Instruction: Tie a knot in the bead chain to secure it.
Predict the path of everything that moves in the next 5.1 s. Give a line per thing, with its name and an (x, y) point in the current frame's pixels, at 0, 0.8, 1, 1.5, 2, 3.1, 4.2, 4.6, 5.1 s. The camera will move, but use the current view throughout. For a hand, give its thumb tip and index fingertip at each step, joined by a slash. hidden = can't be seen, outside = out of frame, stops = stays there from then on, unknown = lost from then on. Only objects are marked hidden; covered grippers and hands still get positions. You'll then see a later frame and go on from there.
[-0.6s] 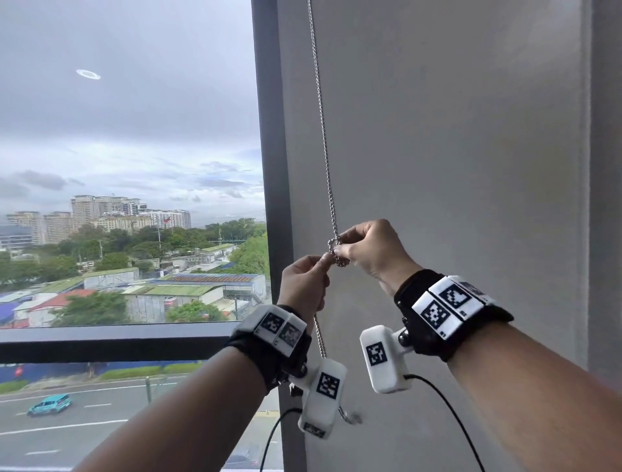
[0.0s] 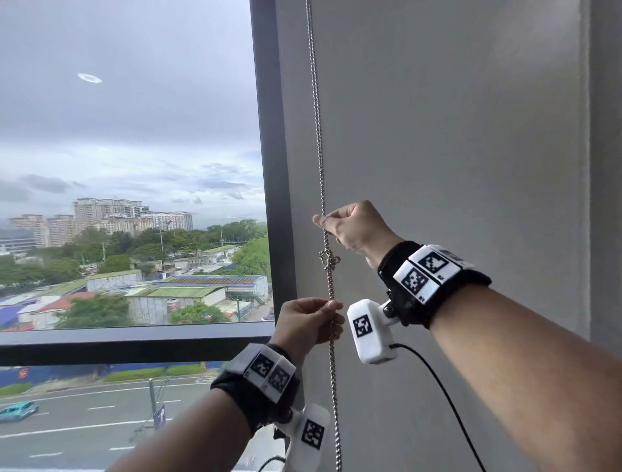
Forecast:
silver bead chain: (328, 258) (322, 228) (325, 229) (312, 234) (329, 231) (331, 224) (343, 245) (338, 252) (336, 257)
left hand: (336, 305)/(343, 309) (322, 204)/(326, 218) (334, 195)/(336, 210) (312, 220)/(324, 210) (340, 230)/(318, 219) (299, 202)/(291, 184) (306, 222)/(320, 226) (319, 246)/(319, 247) (336, 291)/(330, 289)
right hand: (313, 216)/(323, 225) (323, 220)/(324, 226) (323, 220)/(316, 228) (333, 243)/(336, 247) (328, 202)/(324, 201) (332, 251)/(342, 250) (342, 252)/(341, 250) (339, 250)/(347, 240) (336, 249)/(332, 248)

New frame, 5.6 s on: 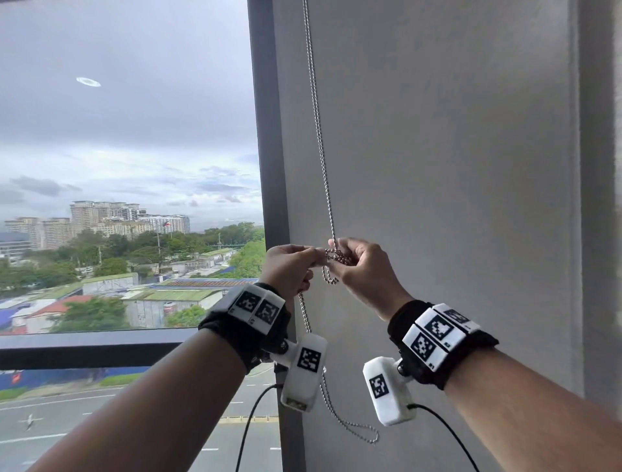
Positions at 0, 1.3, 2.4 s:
silver bead chain: (333, 258) (331, 263) (317, 263)
left hand: (323, 252)/(321, 255) (335, 289)/(344, 300) (325, 341)/(330, 343)
right hand: (326, 260)/(332, 260) (330, 282)/(330, 279) (322, 316)/(323, 321)

